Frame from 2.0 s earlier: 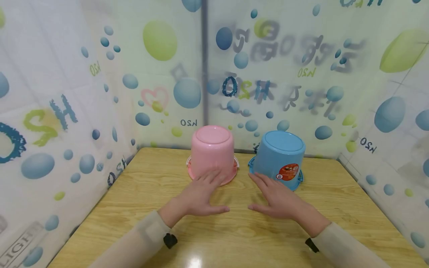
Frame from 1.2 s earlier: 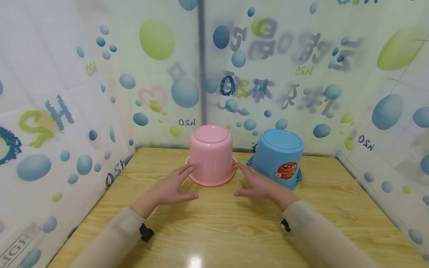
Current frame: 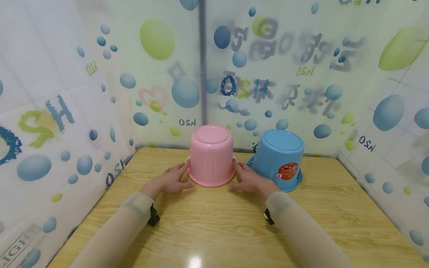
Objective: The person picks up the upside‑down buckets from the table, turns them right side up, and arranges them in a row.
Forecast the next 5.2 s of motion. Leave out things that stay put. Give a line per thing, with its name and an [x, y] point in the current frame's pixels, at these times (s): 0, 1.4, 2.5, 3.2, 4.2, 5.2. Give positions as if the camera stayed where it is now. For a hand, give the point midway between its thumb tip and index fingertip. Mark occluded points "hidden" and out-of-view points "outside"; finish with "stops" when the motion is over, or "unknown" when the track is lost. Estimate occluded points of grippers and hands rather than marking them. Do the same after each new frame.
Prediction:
pink plastic bucket: [212, 156] [209, 141] [210, 150] [209, 151] [208, 157] [204, 153]
left hand: [188, 171] [184, 155] [180, 149] [180, 154] [179, 148] [178, 141]
right hand: [227, 172] [227, 155] [231, 150] [231, 154] [231, 149] [226, 139]

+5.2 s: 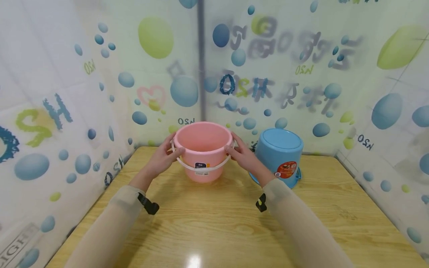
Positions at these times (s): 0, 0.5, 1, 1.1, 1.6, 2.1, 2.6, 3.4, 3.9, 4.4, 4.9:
left hand: [177, 140] [176, 137] [176, 135] [176, 135] [174, 134] [183, 132] [219, 155] [248, 178] [252, 174] stops
right hand: [224, 138] [223, 134] [223, 133] [223, 133] [223, 133] [230, 139] [247, 159] [288, 181] [294, 180] stops

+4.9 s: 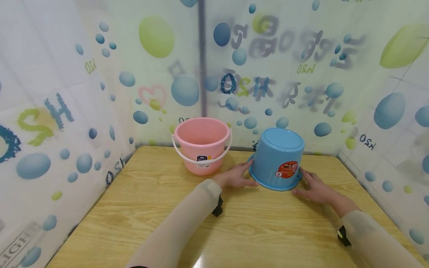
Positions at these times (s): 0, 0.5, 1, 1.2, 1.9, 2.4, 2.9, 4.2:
blue plastic bucket: [278, 159] [277, 155] [277, 150] [276, 148] [276, 144] [276, 151] [275, 150] [276, 159]
left hand: [252, 170] [253, 166] [251, 160] [251, 157] [248, 150] [247, 149] [245, 147] [249, 141]
right hand: [293, 179] [293, 173] [295, 167] [296, 164] [300, 156] [301, 157] [301, 156] [302, 150]

